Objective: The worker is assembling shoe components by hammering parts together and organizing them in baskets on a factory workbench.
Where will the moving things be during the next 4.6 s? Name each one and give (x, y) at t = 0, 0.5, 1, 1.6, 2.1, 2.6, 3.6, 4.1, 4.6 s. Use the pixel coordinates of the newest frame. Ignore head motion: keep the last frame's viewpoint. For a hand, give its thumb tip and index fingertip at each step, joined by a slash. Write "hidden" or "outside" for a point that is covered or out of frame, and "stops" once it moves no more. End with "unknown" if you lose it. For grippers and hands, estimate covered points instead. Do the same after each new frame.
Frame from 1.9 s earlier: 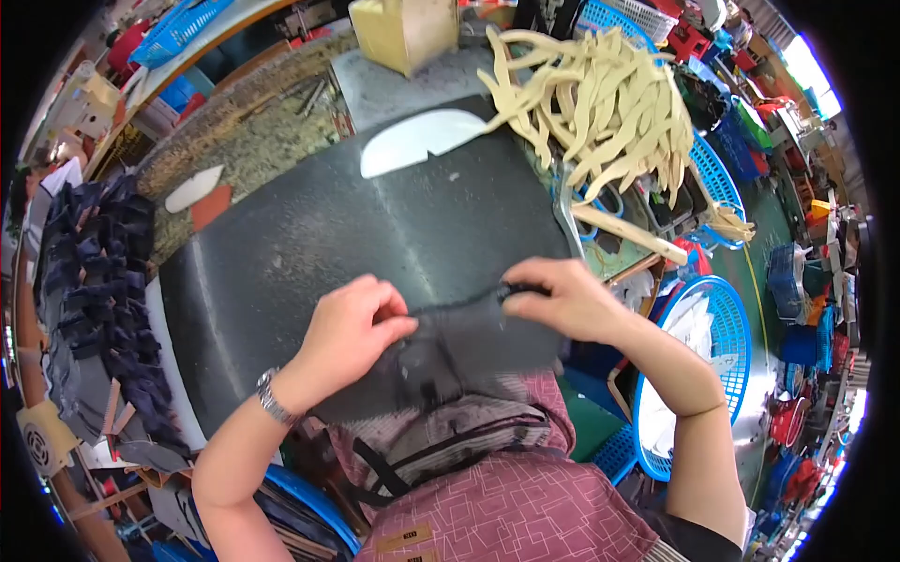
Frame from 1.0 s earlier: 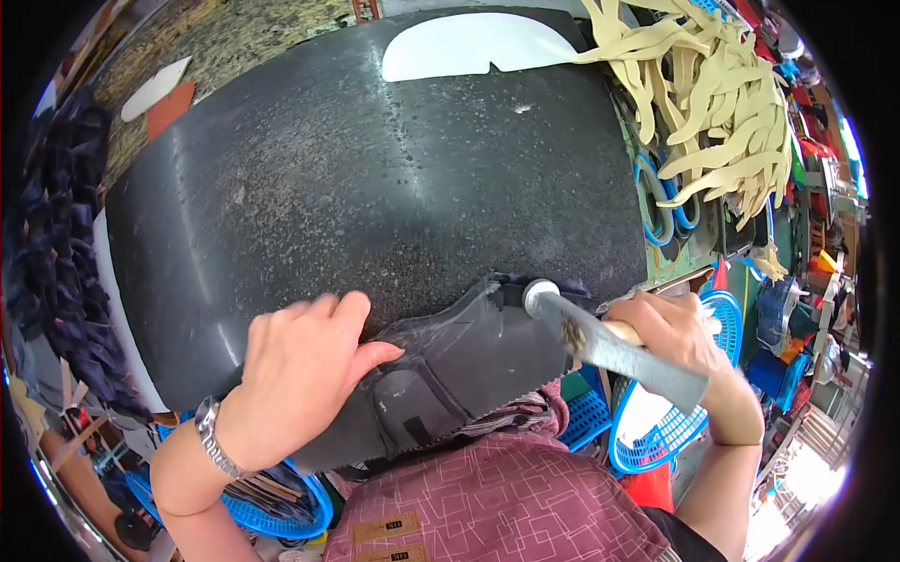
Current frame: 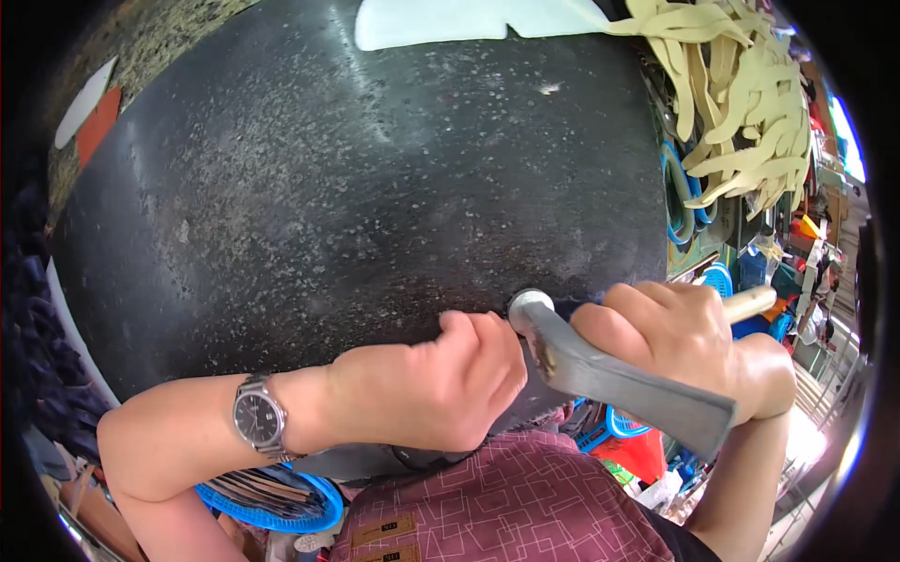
gray stitched shoe upper: (485, 429) (528, 393) (488, 409) (499, 414) (464, 417) (432, 433) (474, 405) (464, 409) (458, 424)
wooden-handled hammer: (612, 372) (604, 375) (602, 370) (565, 413) (538, 424) (513, 439) (571, 377) (522, 424) (513, 441)
left hand: (475, 359)/(477, 336) (473, 374)/(491, 348) (476, 385)/(477, 346) (443, 383)/(450, 388) (404, 423)/(408, 397) (419, 418)/(409, 387) (424, 389)/(426, 364) (411, 400)/(406, 384) (408, 412)/(409, 384)
right hand: (590, 369)/(592, 330) (600, 365)/(600, 328) (587, 363)/(590, 328) (559, 390)/(563, 363) (536, 392)/(535, 370) (527, 405)/(515, 387) (569, 357)/(571, 331) (530, 388)/(527, 369) (532, 401)/(517, 385)

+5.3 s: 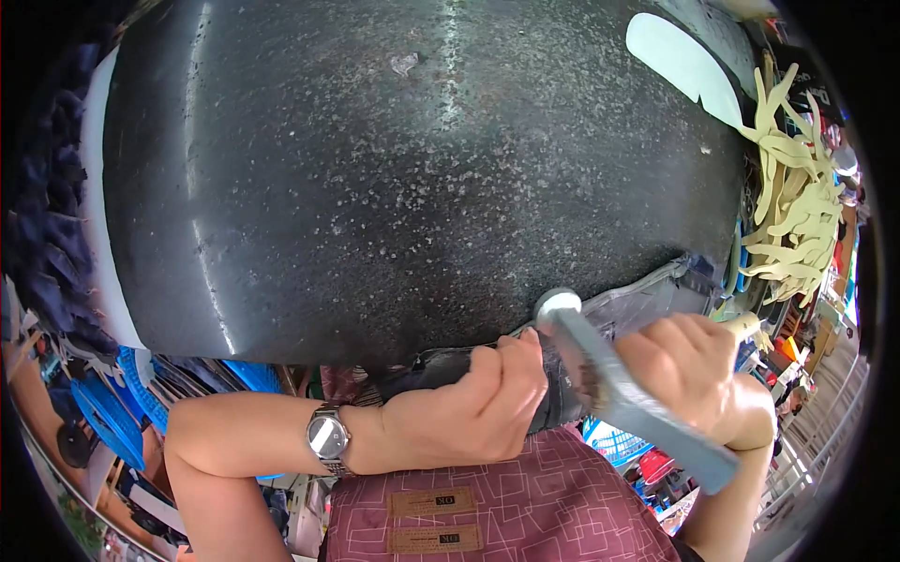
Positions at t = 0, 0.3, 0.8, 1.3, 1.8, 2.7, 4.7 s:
gray stitched shoe upper: (555, 386) (586, 369) (623, 299) (602, 314) (597, 317) (610, 320) hidden
wooden-handled hammer: (626, 393) (664, 369) (633, 381) (619, 386) (600, 391) (601, 390) (714, 356)
blue basket of white pieces: (619, 443) (619, 443) (619, 443) (619, 443) (619, 443) (619, 443) (683, 475)
left hand: (503, 359)/(523, 338) (525, 356)/(539, 336) (517, 337)/(521, 326) (458, 370)/(488, 345) (462, 357)/(476, 328) (495, 371)/(482, 345) (708, 454)/(699, 460)
right hand: (617, 372)/(623, 346) (625, 356)/(640, 328) (628, 367)/(637, 334) (613, 366)/(624, 342) (578, 375)/(592, 351) (590, 389)/(583, 352) (601, 387)/(597, 382)

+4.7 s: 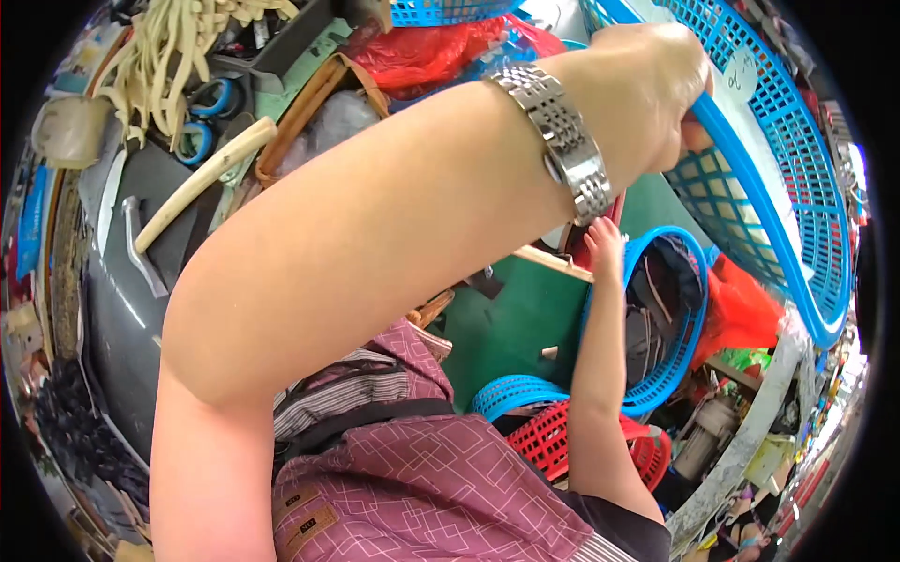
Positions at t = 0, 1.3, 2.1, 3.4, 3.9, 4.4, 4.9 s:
blue basket of white pieces: (752, 162) (640, 161) (615, 162) (582, 172) (583, 167) (582, 175) (450, 216)
left hand: (686, 76)/(696, 105) (600, 96)/(592, 107) (590, 124)/(582, 121) (537, 144)/(532, 145) (558, 149)/(554, 145) (526, 196)/(526, 193) (388, 200)/(459, 221)
right hand: (596, 217)/(600, 215) (511, 210)/(512, 187) (545, 192)/(525, 173) unknown

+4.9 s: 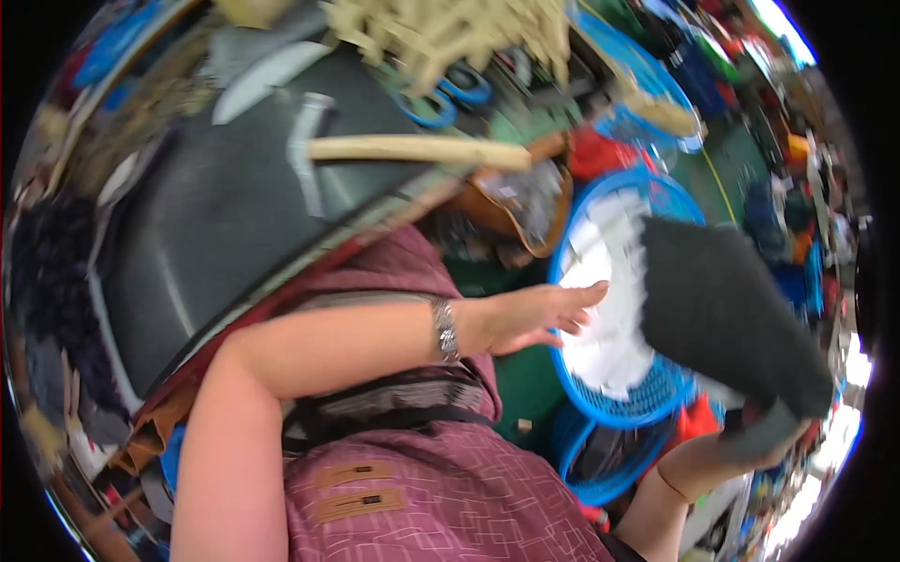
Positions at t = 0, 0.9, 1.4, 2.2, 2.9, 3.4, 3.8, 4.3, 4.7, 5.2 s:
dark fur-backed lining piece: (724, 309) (244, 254) (181, 251) (212, 241) (219, 255) stops
curved gray strip: (759, 433) (204, 129) (155, 281) (171, 252) (157, 238) (175, 261) (205, 248) (200, 222) (236, 217) (228, 227)
left hand: (600, 284)/(593, 311) (170, 232)/(173, 220) (126, 266)/(114, 250) (141, 232)/(142, 233) (72, 265)/(133, 256) (179, 308)/(142, 275) (199, 356)/(192, 346) (189, 326)/(193, 329) (157, 267)/(138, 253) (216, 151)/(227, 156)
right hand: (794, 400)/(803, 380) (214, 108)/(226, 117) (171, 242)/(186, 255) (159, 176)/(164, 174) (208, 134)/(212, 142) (219, 229)/(191, 232) (274, 122)/(233, 123) (218, 101)/(231, 100) (225, 128)/(234, 121) (219, 132)/(233, 125)

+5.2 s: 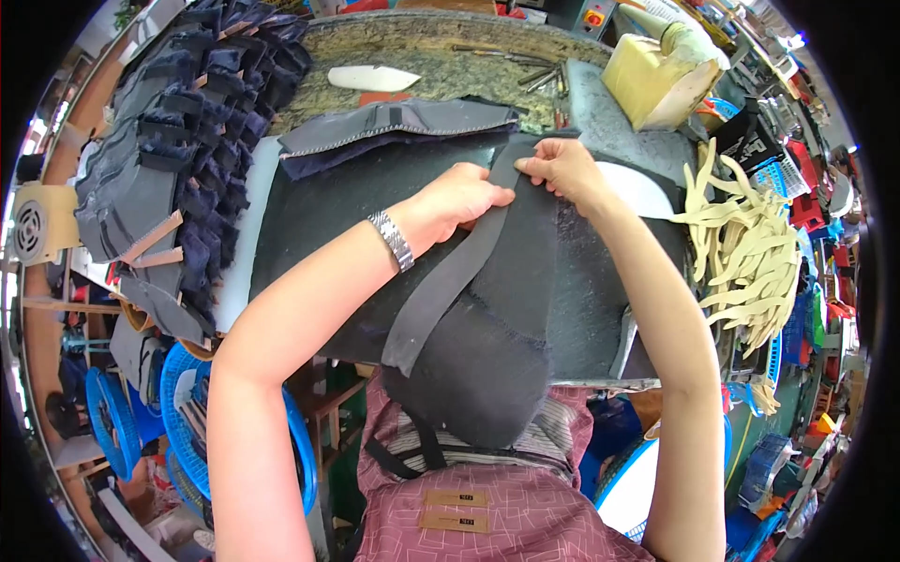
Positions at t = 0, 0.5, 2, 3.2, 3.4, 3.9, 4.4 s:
dark fur-backed lining piece: (492, 323) (492, 323) (543, 288) (550, 353) (526, 325) (516, 272) (478, 310)
curved gray strip: (464, 260) (470, 247) (522, 267) (490, 347) (481, 308) (469, 262) (425, 343)
rubber band: hidden hidden hidden hidden (617, 284) (580, 239) (555, 294)
left hand: (520, 194)/(511, 196) (410, 334)/(397, 286) (562, 258)/(556, 244) (575, 241)/(561, 228) (569, 222)/(549, 205) (527, 157)/(510, 158) (525, 268)/(514, 258)
right hand: (514, 162)/(533, 171) (530, 154)/(546, 164) (676, 283)/(679, 283) (682, 419)/(652, 343) (627, 339)/(608, 301) (634, 294)/(629, 295) (587, 366)/(571, 275)

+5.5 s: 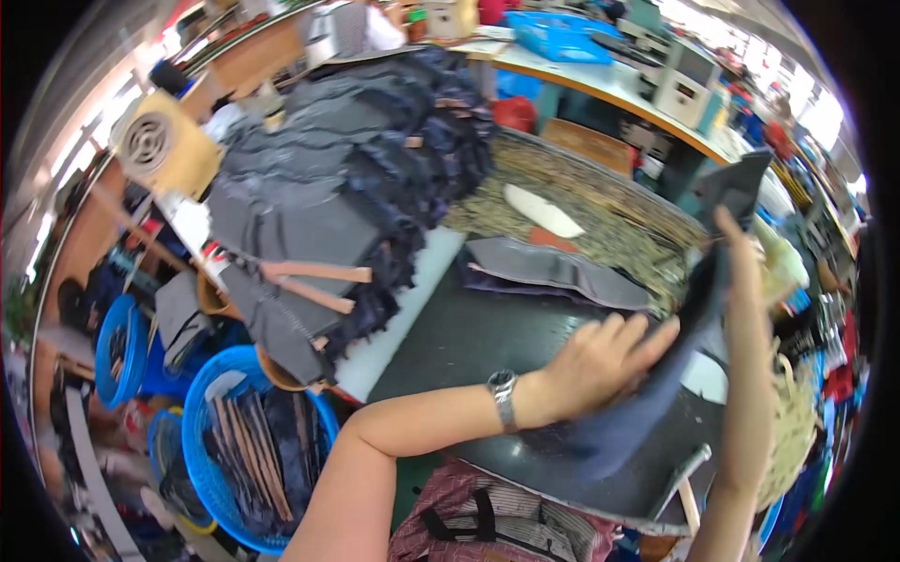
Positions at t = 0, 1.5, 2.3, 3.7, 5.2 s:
wooden-handled hammer: (683, 485) (683, 485) (683, 485) (709, 517) (689, 514)
dark fur-backed lining piece: (675, 351) (681, 315) stops
gray stitched shoe upper with tan edge: (295, 232) (540, 498) (575, 508) (575, 519) (592, 523)
left hand: (636, 366)/(671, 321) (548, 471)/(556, 452) (591, 483)/(603, 480) (589, 484)/(584, 477) (634, 486)/(644, 483)
right hand: (717, 207)/(711, 225) (594, 499)/(588, 470) (606, 516)/(625, 483) (693, 533)/(704, 511) (663, 535)/(679, 513)

